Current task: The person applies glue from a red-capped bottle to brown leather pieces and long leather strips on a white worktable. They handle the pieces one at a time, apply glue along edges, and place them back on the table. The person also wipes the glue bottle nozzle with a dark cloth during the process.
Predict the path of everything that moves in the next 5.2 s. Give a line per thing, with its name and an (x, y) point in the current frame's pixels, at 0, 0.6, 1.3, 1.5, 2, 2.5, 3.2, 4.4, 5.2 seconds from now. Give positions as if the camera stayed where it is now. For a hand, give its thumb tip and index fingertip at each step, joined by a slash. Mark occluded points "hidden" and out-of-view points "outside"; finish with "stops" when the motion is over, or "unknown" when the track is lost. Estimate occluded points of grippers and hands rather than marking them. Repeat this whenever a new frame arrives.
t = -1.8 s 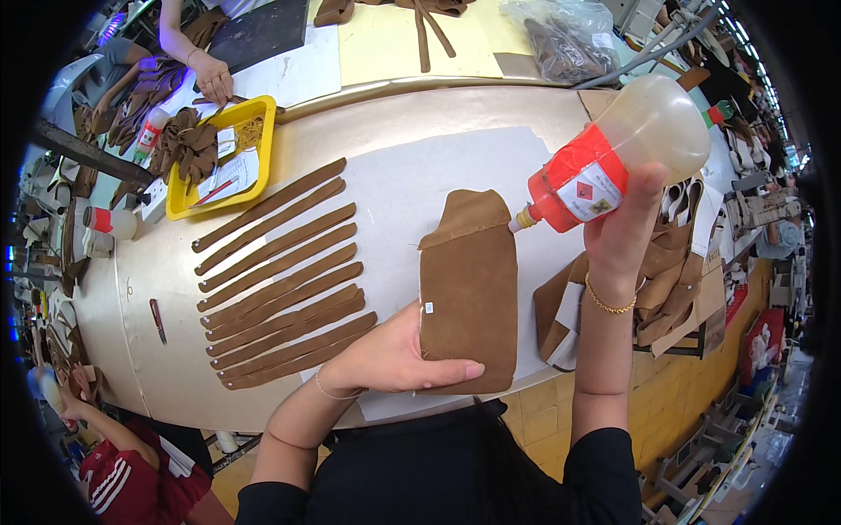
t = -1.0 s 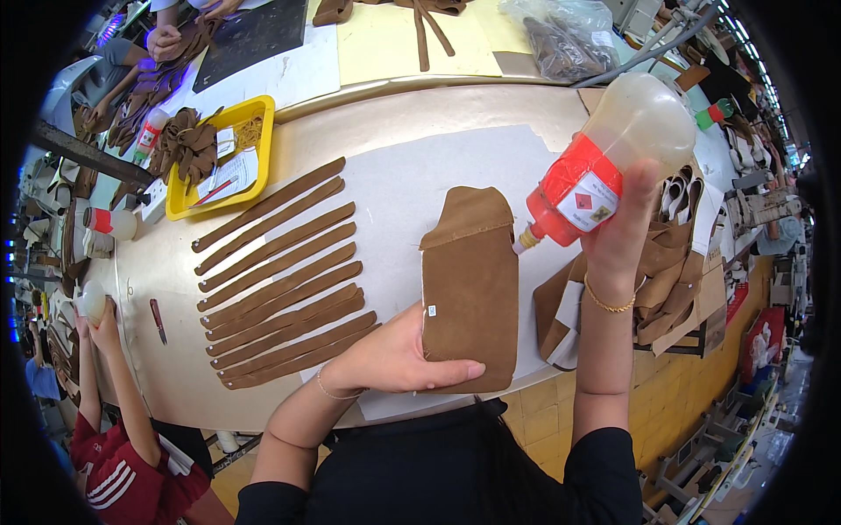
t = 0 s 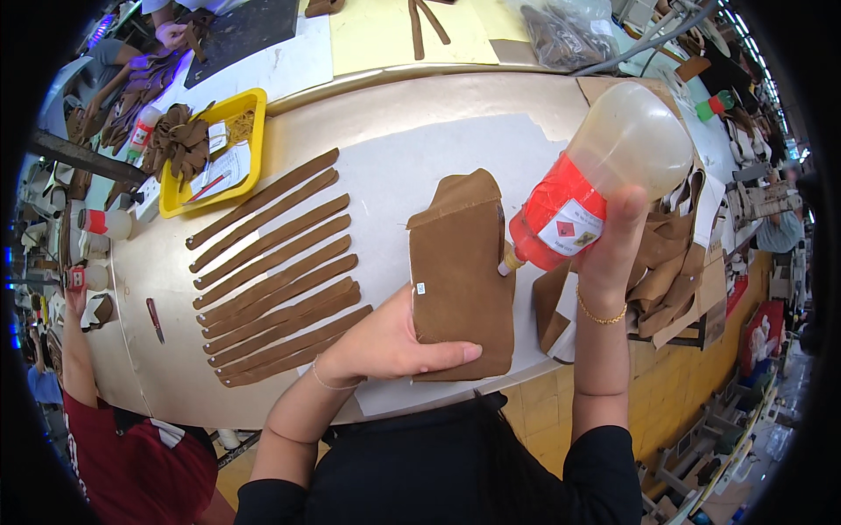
red-capped glue bottle: (598, 177) (594, 221) (605, 181) (600, 143) (537, 105) (544, 130) (581, 170) (605, 166) (642, 156)
wide brown leather band: (460, 278) (447, 267) (444, 250) (444, 271) (438, 291) (438, 286) (443, 285) (446, 289) (432, 265)
left hand: (480, 353)/(485, 286) (473, 327)/(479, 266) (451, 284)/(445, 225) (454, 322)/(461, 254) (447, 359)/(466, 269) (451, 356)/(466, 264) (454, 332)/(472, 266) (453, 335)/(478, 269) (437, 294)/(431, 219)
right hand: (634, 198)/(587, 144) (632, 254)/(585, 183) (661, 173)/(588, 149) (647, 150)/(586, 114) (575, 101)/(509, 81) (581, 115)/(512, 98) (617, 209)/(544, 133) (635, 212)/(590, 110) (708, 158)/(610, 113)

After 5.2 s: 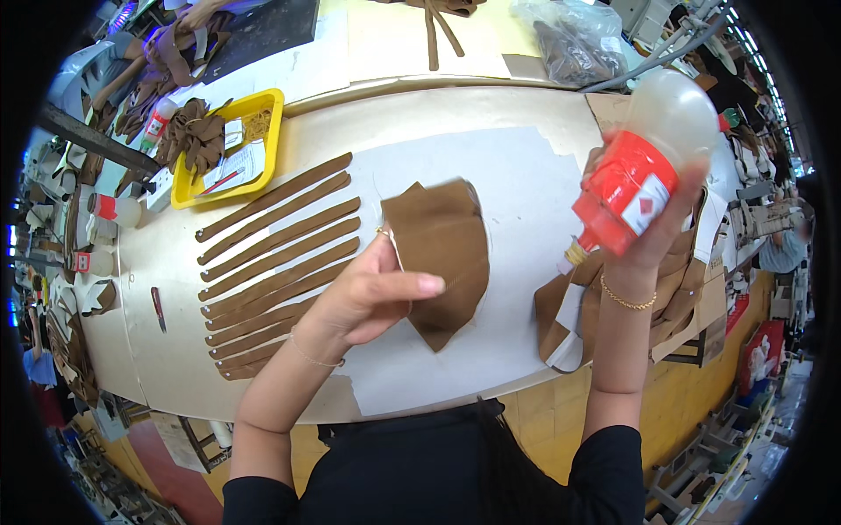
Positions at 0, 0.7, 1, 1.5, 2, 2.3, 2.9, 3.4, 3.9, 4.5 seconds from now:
red-capped glue bottle: (644, 164) (601, 155) (599, 162) (599, 188) (602, 233) (606, 256) (648, 188) (599, 131) (593, 142) (597, 185)
wide brown leather band: (440, 260) (452, 269) (454, 268) (450, 262) (448, 254) (452, 247) (460, 241) (460, 271) stops
left hand: (444, 286)/(441, 217) (463, 323)/(423, 196) (466, 322)/(421, 194) (464, 314)/(418, 191) (464, 304)/(424, 186) (461, 277)/(436, 197) (489, 305)/(473, 220) (476, 345)/(464, 236) (473, 341)/(461, 235) (470, 340)/(466, 234)
right hand: (706, 166)/(615, 123) (624, 175)/(595, 120) (622, 196)/(588, 130) (622, 216)/(596, 142) (646, 275)/(595, 192) (675, 268)/(575, 221) (703, 197)/(632, 154) (640, 127)/(597, 100) (632, 130)/(583, 115) (642, 190)/(579, 152)

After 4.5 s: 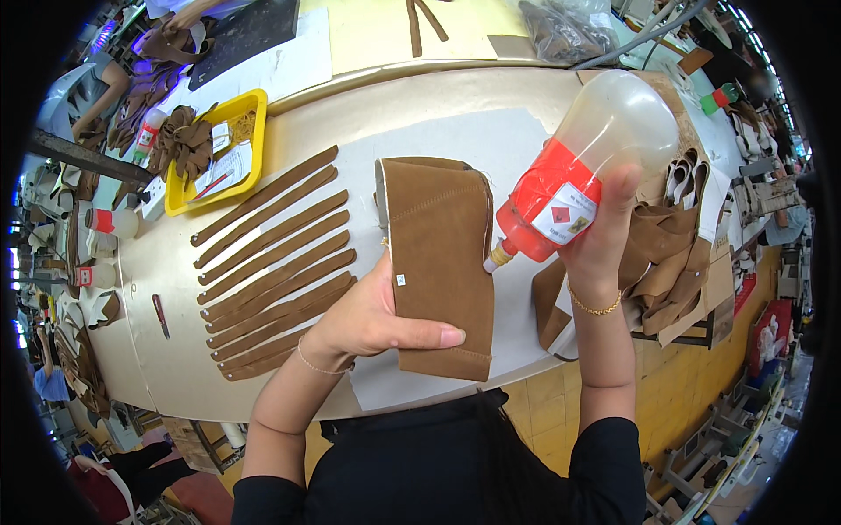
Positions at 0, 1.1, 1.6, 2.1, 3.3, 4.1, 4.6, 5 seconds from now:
red-capped glue bottle: (585, 168) (593, 242) (622, 191) (611, 195) (714, 261) (638, 223) (600, 261) (655, 191)
wide brown leather band: (439, 266) (435, 260) (420, 86) outside (359, 61) stops
wide brown leather band: (555, 310) (555, 310) (555, 310) (555, 310) (609, 288) (615, 270) (578, 232) (600, 235)
left hand: (457, 340)/(450, 228) (461, 325)/(459, 224) outside outside (587, 276)/(580, 255) (538, 134)/(527, 186) (485, 143)/(501, 141) (511, 292)/(509, 239)
right hand: (633, 170)/(564, 133) (627, 303)/(563, 196) (659, 187)/(608, 175) (642, 190)/(599, 182) (738, 274)/(710, 240) (677, 191)/(621, 194) (637, 221)/(579, 220) (702, 193)/(638, 164)

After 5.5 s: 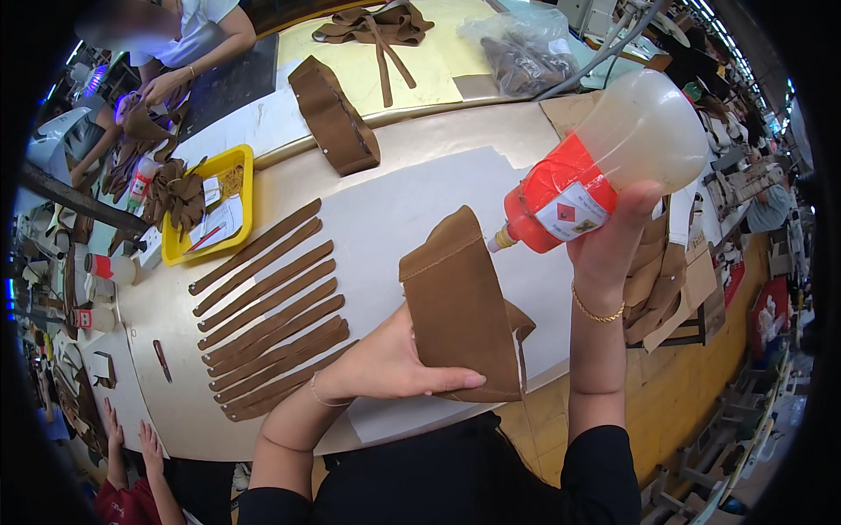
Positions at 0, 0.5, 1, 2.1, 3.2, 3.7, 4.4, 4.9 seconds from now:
red-capped glue bottle: (603, 164) (594, 164) (595, 175) (593, 226) (620, 173) (587, 174) (587, 207) (561, 233)
wide brown leather band: (460, 307) (462, 307) (464, 306) (452, 291) (474, 283) (466, 307) (464, 300) (460, 301)
left hand: (479, 382)/(475, 296) (486, 383)/(476, 293) (489, 383)/(482, 295) (482, 354)/(473, 284) (486, 306)/(485, 262) (480, 333)/(488, 285) (473, 316)/(484, 272) (467, 307)/(477, 270)
right hand: (651, 193)/(611, 122) (628, 190)/(589, 130) (621, 205)/(595, 129) (599, 267)/(584, 179) (672, 172)/(608, 140) (607, 207)/(568, 139) (594, 249)/(562, 168) (558, 297)/(541, 194)

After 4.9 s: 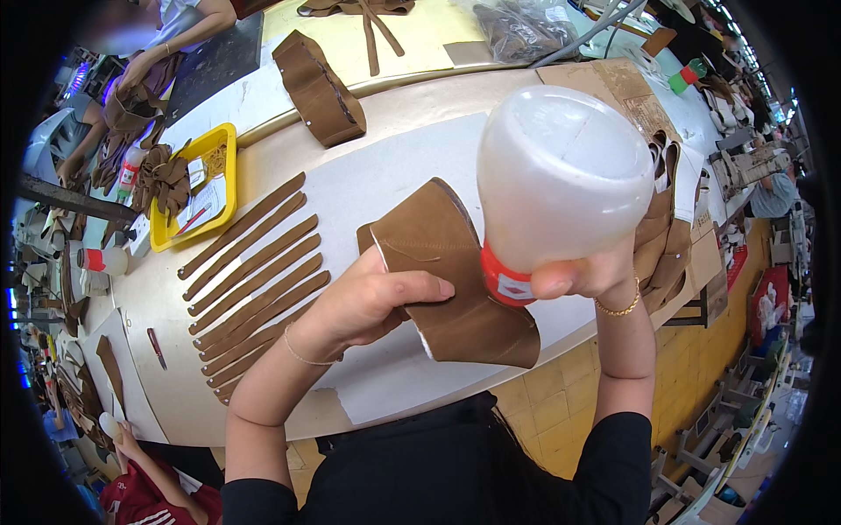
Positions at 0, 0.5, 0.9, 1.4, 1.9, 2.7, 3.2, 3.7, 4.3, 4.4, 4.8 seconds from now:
red-capped glue bottle: (555, 197) (661, 165) (650, 162) (644, 147) (616, 141) (594, 150) (593, 149) (586, 157) (573, 175) (582, 170) (580, 175)
wide brown leather band: (447, 276) (445, 244) (436, 246) (452, 263) (441, 291) (441, 292) (438, 290) (442, 294) (440, 289) stops
left hand: (451, 282)/(465, 241) (427, 224)/(459, 209) (402, 219)/(434, 208) (425, 265)/(452, 235) (466, 337)/(464, 268) (462, 348)/(465, 280) (462, 336)/(461, 283) (464, 345)/(463, 279) unknown
right hand: (550, 273)/(531, 153) (719, 166)/(633, 127) (709, 158)/(627, 128) (716, 148)/(618, 107) (678, 139)/(598, 99) (632, 162)/(577, 112) (635, 150)/(586, 108) (609, 165)/(582, 118) (595, 184)/(558, 156) (603, 184)/(565, 154) (605, 196)/(572, 146)

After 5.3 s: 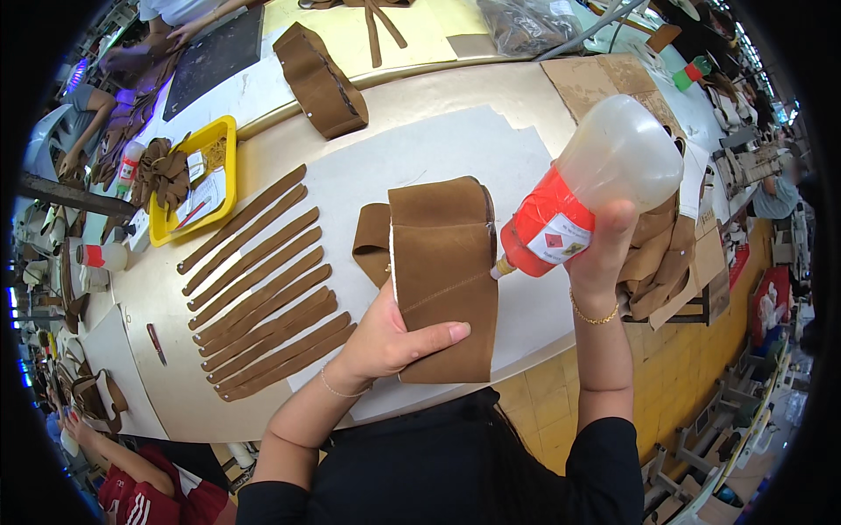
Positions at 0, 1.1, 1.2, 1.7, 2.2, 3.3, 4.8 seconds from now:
red-capped glue bottle: (589, 188) (630, 198) (631, 180) (575, 109) (557, 139) (588, 234) (577, 205)
wide brown leather band: (440, 276) (420, 257) (422, 246) (423, 283) (421, 281) (418, 276) (392, 64)
left hand: (468, 329)/(462, 259) (441, 296)/(444, 258) (464, 320)/(455, 270) (455, 356)/(455, 304) (456, 356)/(455, 289) (447, 341)/(442, 281) (403, 112)/(373, 98)
right hand: (624, 212)/(579, 152) (698, 191)/(598, 168) (698, 178)/(596, 149) (619, 128)/(567, 69) (580, 158)/(539, 103) (618, 301)/(562, 181) (609, 197)/(566, 190)

